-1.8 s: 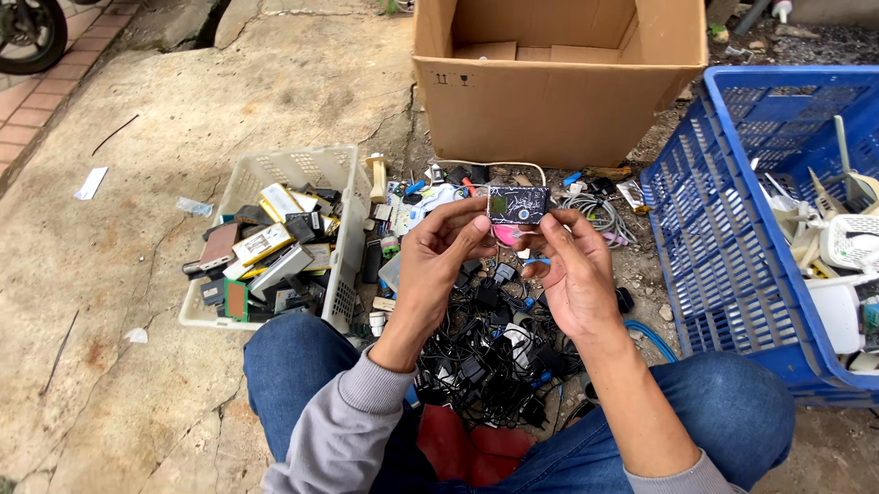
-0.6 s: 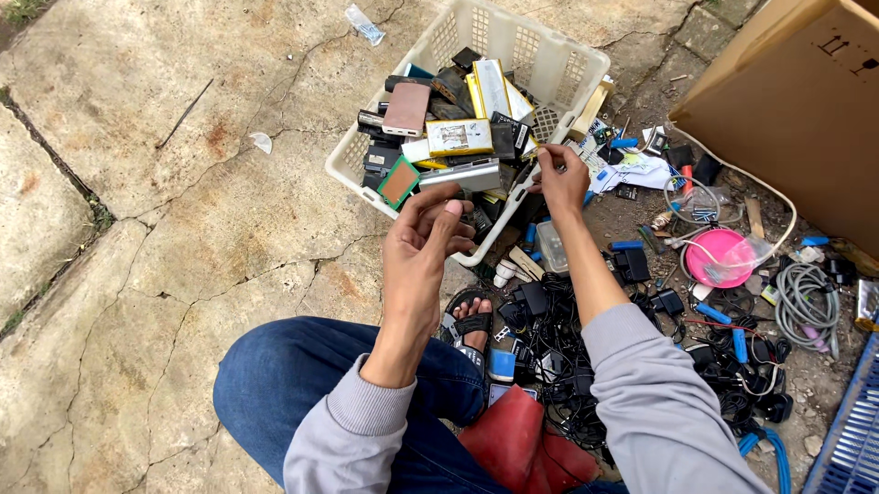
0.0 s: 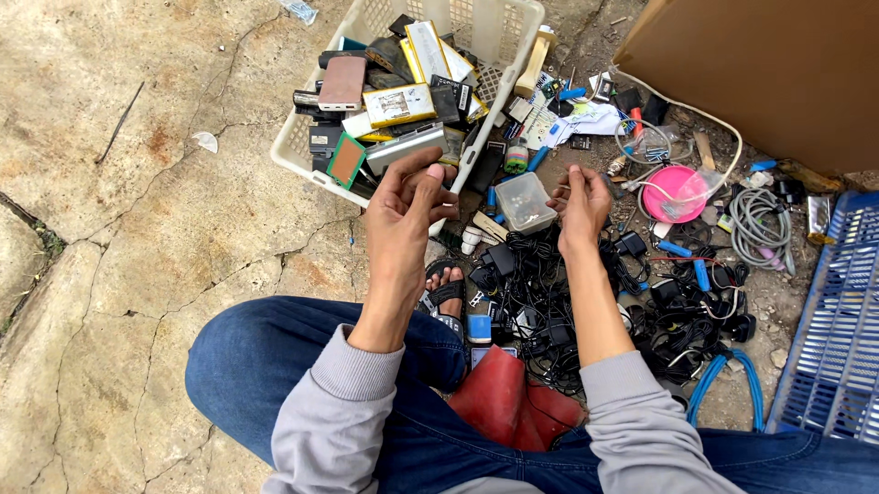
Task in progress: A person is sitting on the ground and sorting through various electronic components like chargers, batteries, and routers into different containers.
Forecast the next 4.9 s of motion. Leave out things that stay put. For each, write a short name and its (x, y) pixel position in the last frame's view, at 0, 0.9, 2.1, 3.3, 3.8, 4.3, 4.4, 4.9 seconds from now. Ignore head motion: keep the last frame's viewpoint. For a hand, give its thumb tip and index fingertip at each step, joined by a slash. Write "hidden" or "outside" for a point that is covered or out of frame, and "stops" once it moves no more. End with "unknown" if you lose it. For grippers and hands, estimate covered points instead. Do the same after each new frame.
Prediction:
cream Lenovo power bank: (489, 226) hidden (652, 201) outside outside outside outside outside
left hand: (439, 169)/(437, 152) (492, 174)/(492, 158) (638, 194)/(629, 193) outside outside outside outside outside
right hand: (573, 170)/(567, 170) (480, 227)/(481, 212) (679, 222)/(692, 207) outside outside outside outside outside

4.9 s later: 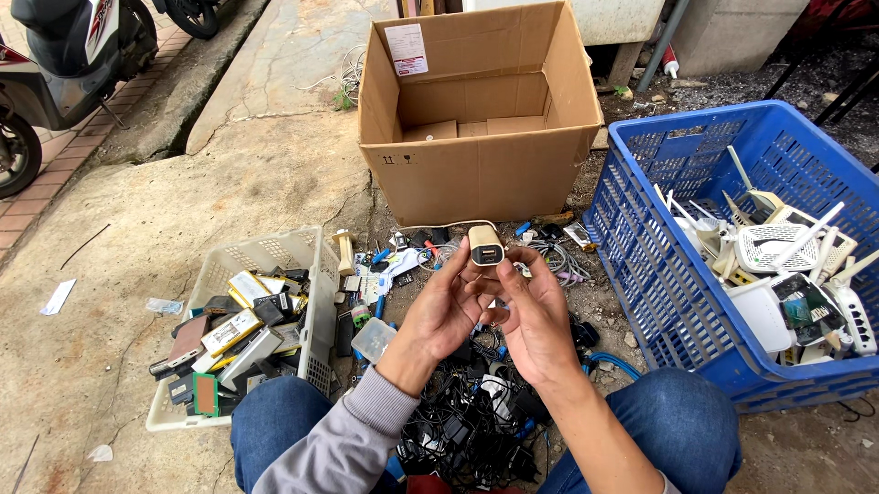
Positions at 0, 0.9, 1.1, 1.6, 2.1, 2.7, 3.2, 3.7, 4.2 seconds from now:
cream Lenovo power bank: (485, 246) (491, 284) (491, 284) (485, 258) (495, 259) (497, 259) (499, 257) (498, 262) (491, 253)
left hand: (469, 237)/(483, 254) (467, 276)/(490, 282) (465, 278)/(489, 285) (456, 273)/(438, 228) (461, 281)/(445, 235) (457, 278)/(445, 236) (458, 276)/(450, 243) (460, 279)/(446, 239) (452, 274)/(440, 236)
right hand: (505, 263)/(503, 254) (513, 309)/(496, 312) (512, 308)/(495, 309) (525, 281)/(516, 267) (536, 273)/(527, 263) (544, 271)/(530, 259) (540, 271)/(532, 251) (547, 275)/(542, 250) (535, 273)/(532, 246)

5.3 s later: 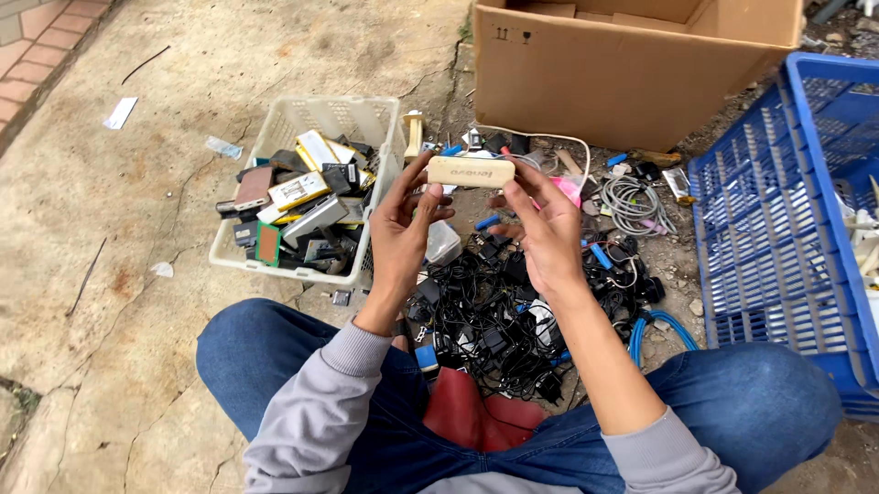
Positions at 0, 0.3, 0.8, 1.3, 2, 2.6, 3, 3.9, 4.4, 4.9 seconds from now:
cream Lenovo power bank: (470, 172) (346, 216) (312, 259) stops
small black charger: hidden hidden hidden hidden hidden hidden hidden hidden (604, 281) (665, 342)
left hand: (438, 187)/(427, 153) (309, 235)/(301, 217) (288, 277)/(268, 257) (341, 251)/(338, 236) (510, 263)/(517, 256) (527, 293)/(533, 290) (533, 317)/(533, 306) (534, 353)/(530, 345) (527, 310)/(517, 290) (517, 286)/(506, 267)
right hand: (509, 184)/(509, 158) (360, 214)/(368, 202) (343, 252)/(346, 252) (429, 239)/(426, 240) (588, 282)/(581, 280) (631, 318)/(626, 316) (570, 339)/(573, 337) (531, 313)/(532, 287) (580, 281)/(605, 271) (667, 328)/(667, 347)

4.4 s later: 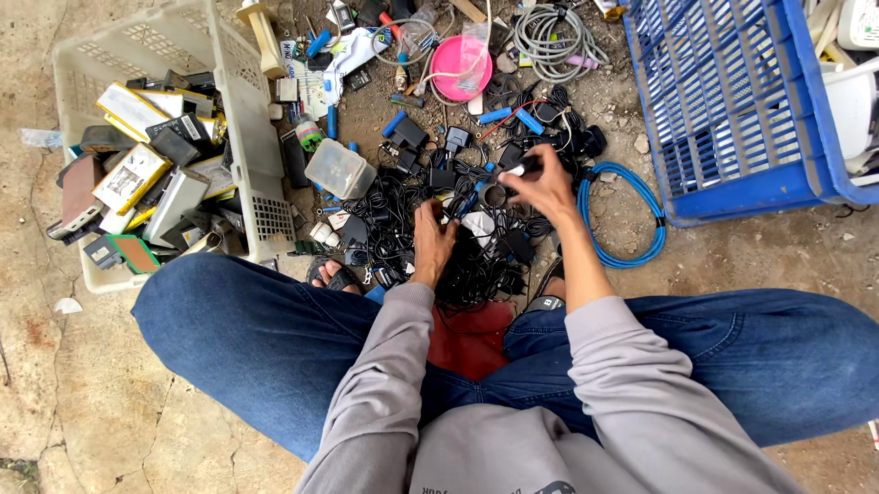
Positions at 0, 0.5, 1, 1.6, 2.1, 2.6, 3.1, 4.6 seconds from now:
small black charger: (527, 167) (608, 206) (596, 224) hidden hidden hidden hidden hidden
black two-pin power adapter with cable: (442, 178) (447, 175) (451, 172) (501, 188) (579, 125) (642, 143) (720, 59) (625, 21)
left hand: (459, 223)/(441, 204) (448, 192)/(430, 174) (454, 172)/(438, 173) (492, 191)/(495, 167) (408, 249)/(418, 240) (443, 143)/(461, 152) (445, 160)/(502, 195) (518, 20)/outside
right hand: (500, 177)/(527, 154) (606, 192)/(611, 209) (582, 204)/(613, 210) (500, 172)/(503, 168) (600, 105)/(585, 116) (666, 116)/(620, 97) (761, 21)/outside (543, 113)/outside

